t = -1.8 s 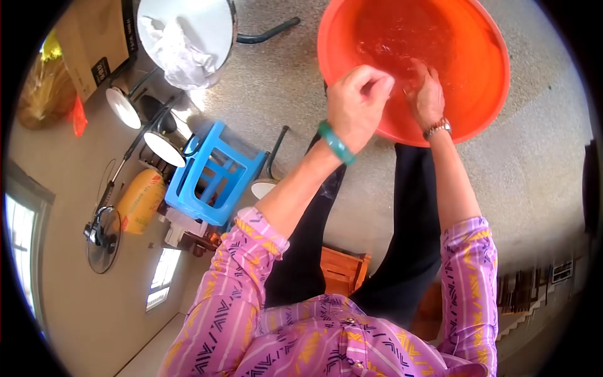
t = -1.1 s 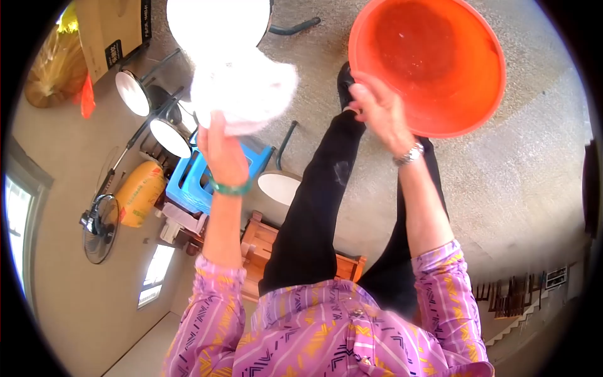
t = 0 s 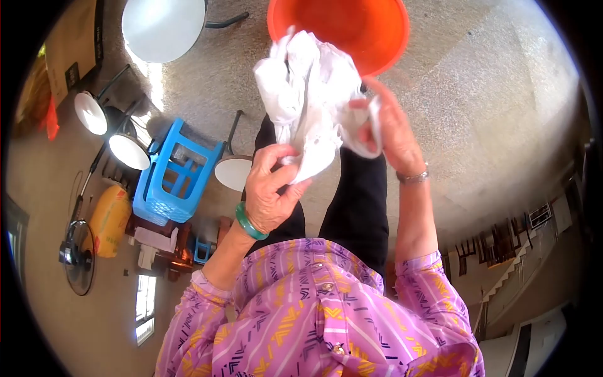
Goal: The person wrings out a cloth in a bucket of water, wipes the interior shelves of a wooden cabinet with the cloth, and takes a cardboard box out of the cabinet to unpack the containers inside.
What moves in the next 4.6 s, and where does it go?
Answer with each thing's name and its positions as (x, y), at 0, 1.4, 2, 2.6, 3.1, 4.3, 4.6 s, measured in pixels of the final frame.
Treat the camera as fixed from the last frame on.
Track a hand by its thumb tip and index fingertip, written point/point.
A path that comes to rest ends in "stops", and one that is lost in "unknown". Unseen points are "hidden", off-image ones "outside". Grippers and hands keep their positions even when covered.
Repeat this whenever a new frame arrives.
white cloth: (311, 99) (362, 78) (335, 19) (328, 35) (321, 10) (326, 23) (332, 26)
left hand: (307, 181)/(301, 168) (271, 87)/(257, 75) (310, 46)/(312, 45) (331, 12)/(325, 10) (364, 20)/(362, 17) (317, 15)/(330, 22) (333, 22)/(335, 23)
right hand: (378, 104)/(369, 83) (455, 99)/(456, 82) (380, 23)/(371, 21) (366, 11)/(350, 9) (381, 27)/(356, 17) (324, 31)/(323, 39) (348, 13)/(351, 14)

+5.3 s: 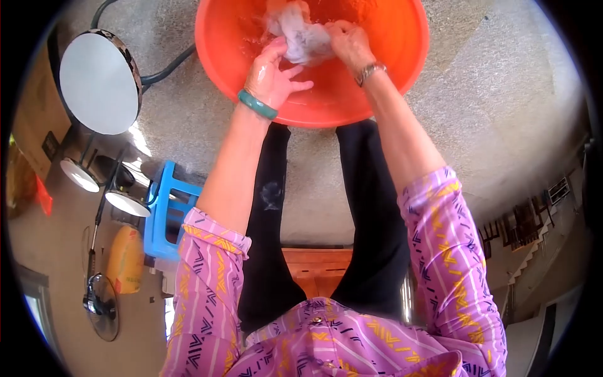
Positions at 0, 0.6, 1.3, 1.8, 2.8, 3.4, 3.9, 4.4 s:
white cloth: (300, 36) (294, 42) (333, 102) (321, 80) (336, 110) (334, 81) (343, 214) (350, 173)
left hand: (282, 45)/(291, 41) (283, 52)/(289, 49) (308, 115)/(329, 99) (321, 66)/(339, 61) (326, 99)/(374, 103) (360, 96)/(343, 84) (332, 213)/(382, 206) (379, 193)/(363, 184)
right hand: (327, 24)/(323, 31) (315, 52)/(326, 48) (346, 58)/(327, 49) (318, 88)/(337, 106) (338, 31)/(298, 17) (304, 22)/(307, 29) (380, 118)/(292, 75) (334, 87)/(326, 112)

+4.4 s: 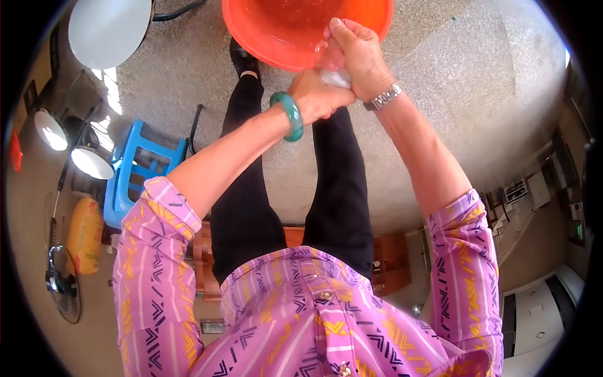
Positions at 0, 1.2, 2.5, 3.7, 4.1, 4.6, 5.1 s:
white cloth: (334, 77) outside outside outside outside outside outside
left hand: (353, 98)/(340, 95) (387, 374)/(383, 368) outside outside outside outside outside
right hand: (332, 22)/(324, 36) outside unknown

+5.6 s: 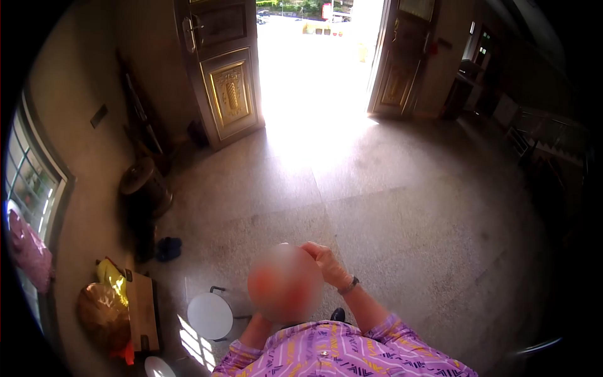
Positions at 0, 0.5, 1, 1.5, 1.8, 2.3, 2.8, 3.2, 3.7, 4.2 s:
white cloth: (287, 264) (308, 274) (308, 283) (316, 286) (306, 282) (293, 272) (294, 257) (282, 258) (276, 259) (273, 255)
left hand: (300, 275)/(299, 266) (322, 291)/(322, 278) (325, 282)/(325, 281) (312, 288)/(325, 283) (315, 291)/(319, 287) (281, 264)/(295, 259) (271, 247)/(268, 246) (275, 257)/(273, 251) (259, 246)/(259, 242) (267, 254)/(271, 247)
right hand: (298, 259)/(297, 254) (311, 252)/(309, 242) (299, 260)/(298, 248) (312, 250)/(293, 246) (290, 255)/(283, 257) (288, 274)/(281, 250) (286, 255)/(280, 246) (289, 251)/(282, 237) (282, 264)/(279, 249) (285, 263)/(287, 243)

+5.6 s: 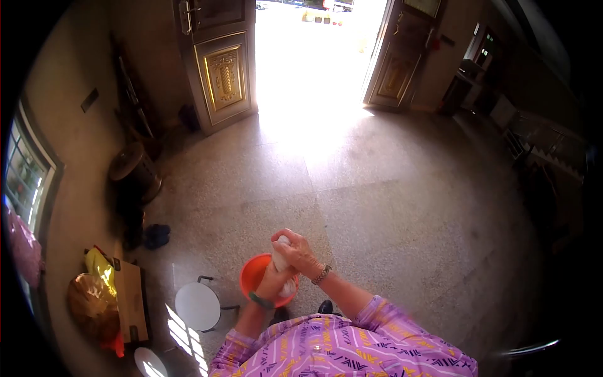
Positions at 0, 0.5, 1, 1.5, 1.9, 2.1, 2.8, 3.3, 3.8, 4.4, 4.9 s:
white cloth: (281, 257) (272, 257) (290, 276) (271, 291) (289, 279) (273, 287) (276, 262) (266, 276) (266, 291) (262, 269) (268, 267)
left hand: (295, 267)/(294, 262) (275, 269)/(281, 257) (298, 283)/(291, 268) (280, 276)/(289, 274) (300, 280)/(301, 271) (290, 279)/(294, 269) (287, 273)/(282, 257) (273, 281)/(273, 277) (273, 292)/(276, 294) (260, 270)/(256, 264) (261, 270)/(264, 258)
right hand: (276, 247)/(274, 241) (285, 256)/(273, 229) (300, 275)/(298, 269) (292, 271)/(277, 261) (299, 278)/(298, 270) (286, 266)/(277, 250) (288, 263)/(287, 258) (280, 276)/(269, 264) (270, 280)/(265, 272) (260, 278)/(264, 278) (269, 281)/(266, 278)

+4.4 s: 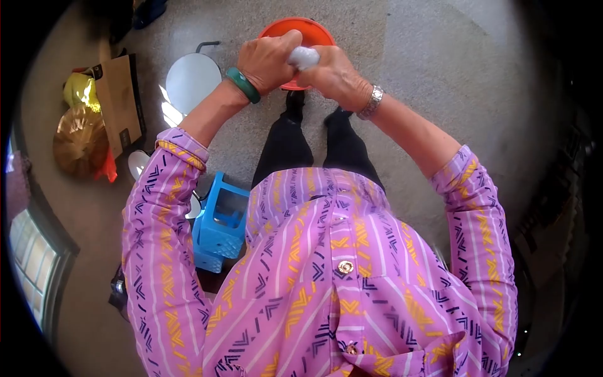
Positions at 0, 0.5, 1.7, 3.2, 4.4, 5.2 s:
white cloth: (303, 58) (314, 55) (333, 54) (337, 61) (486, 201) (484, 255)
left hand: (297, 56)/(293, 46) (299, 56)/(311, 37) (327, 54)/(335, 41) (341, 79)/(343, 66) (486, 145)/(487, 130) (485, 257)/(485, 255)
right hand: (296, 76)/(303, 76) (310, 82)/(304, 71) (331, 78)/(333, 73) (348, 59)/(354, 52) (475, 211)/(471, 207) (480, 257)/(479, 255)

